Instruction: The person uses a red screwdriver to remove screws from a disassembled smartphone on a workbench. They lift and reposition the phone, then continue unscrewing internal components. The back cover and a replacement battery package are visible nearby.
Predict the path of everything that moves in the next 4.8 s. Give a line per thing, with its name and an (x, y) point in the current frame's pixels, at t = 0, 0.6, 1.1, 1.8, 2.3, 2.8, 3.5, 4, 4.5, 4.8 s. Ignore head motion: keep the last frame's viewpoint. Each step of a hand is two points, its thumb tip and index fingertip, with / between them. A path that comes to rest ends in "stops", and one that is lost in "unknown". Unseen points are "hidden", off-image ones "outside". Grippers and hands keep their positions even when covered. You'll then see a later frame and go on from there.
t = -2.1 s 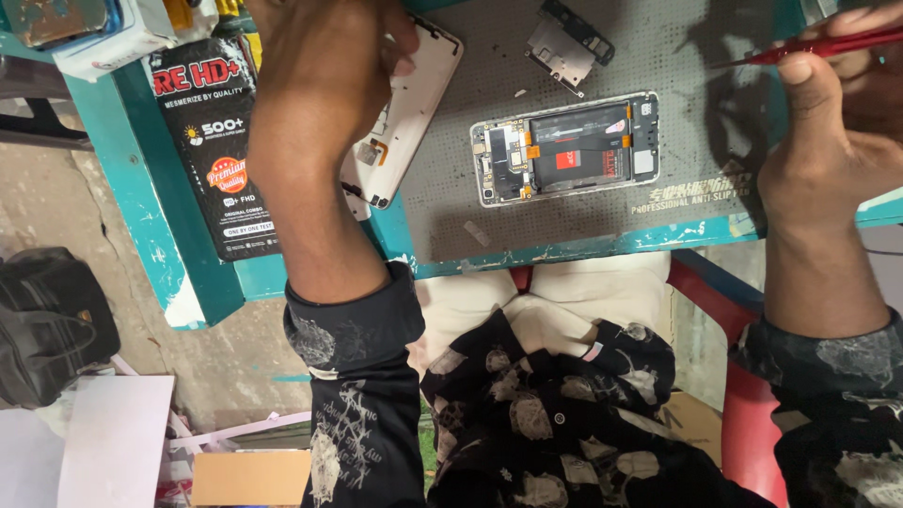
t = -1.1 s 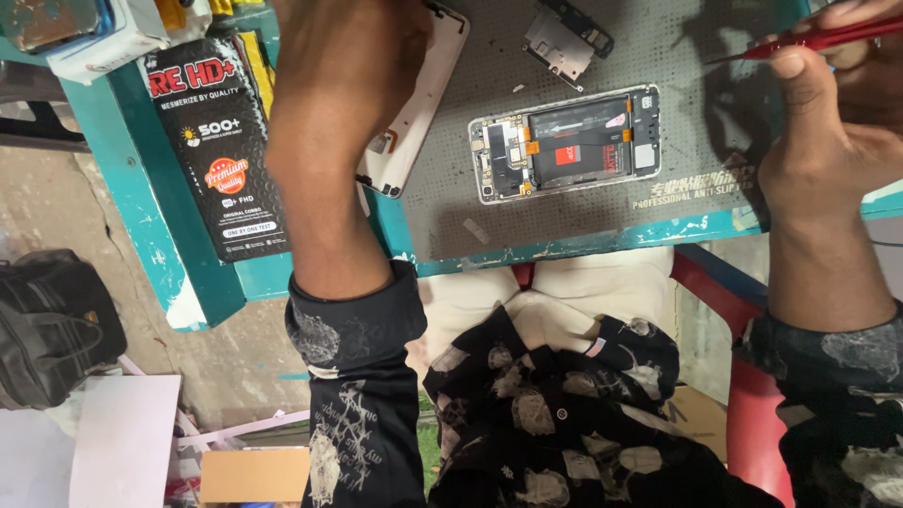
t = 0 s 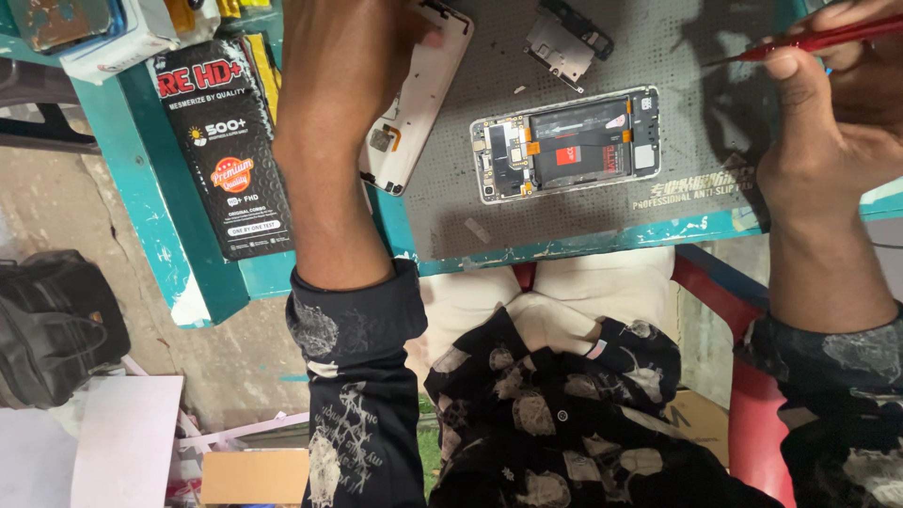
red screwdriver: (821, 40) (780, 84) (786, 91) (771, 93) (764, 73) (751, 79) (780, 96) (776, 109) (775, 106) (785, 101)
left hand: (405, 32)/outside (424, 27)/(439, 7) unknown
right hand: (780, 72)/(813, 38) (726, 109)/(865, 38) (736, 101)/(809, 79) (725, 109)/(773, 86) (711, 99)/(849, 41) (708, 100)/(837, 42) (732, 108)/(880, 65) (721, 120)/(870, 78) (720, 117)/(870, 77) (730, 111)/(883, 80)

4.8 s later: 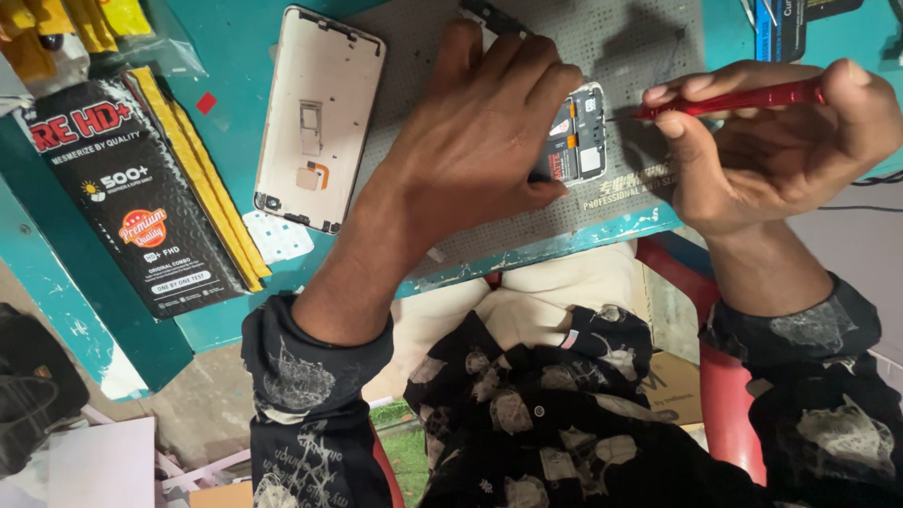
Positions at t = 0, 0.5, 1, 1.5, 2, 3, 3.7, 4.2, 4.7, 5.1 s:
red screwdriver: (727, 102) (727, 93) (708, 106) (685, 163) (661, 171) (640, 190) (635, 196) (636, 192) (629, 184) (628, 179)
left hand: (554, 185)/(570, 76) (552, 191)/(570, 78) (551, 191)/(570, 85) (549, 186)/(557, 94) (551, 191)/(549, 100) stops
right hand: (672, 108)/(826, 84) (677, 102)/(839, 71) (671, 110)/(807, 77) (663, 172)/(759, 131) (621, 193)/(705, 146) (606, 220)/(654, 196) (600, 220)/(647, 204) (609, 197)/(673, 173) (597, 202)/(666, 178) (596, 194)/(669, 171)

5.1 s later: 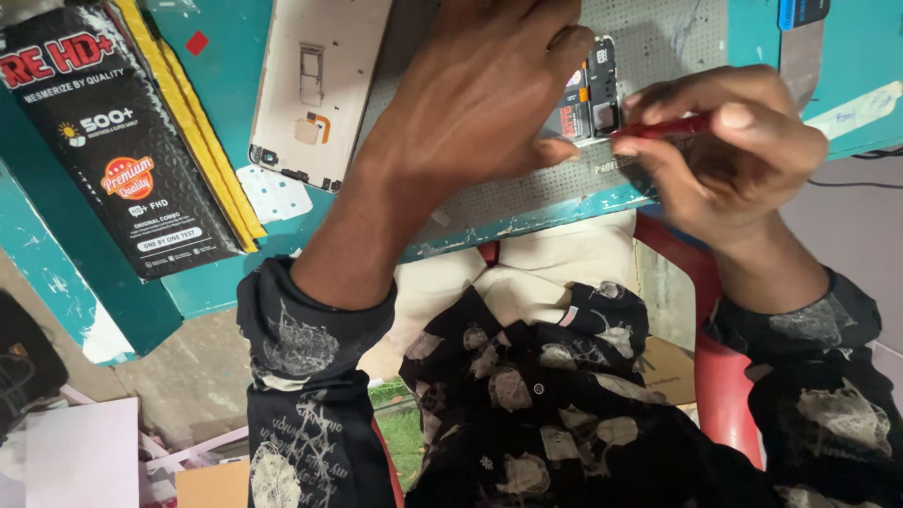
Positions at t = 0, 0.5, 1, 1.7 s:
left hand: (565, 153)/(570, 44) (563, 155)/(587, 100) (562, 140)/(592, 109) (562, 127)/(589, 119)
right hand: (622, 150)/(717, 112) (638, 142)/(713, 101) (614, 167)/(700, 139) (622, 156)/(729, 117)

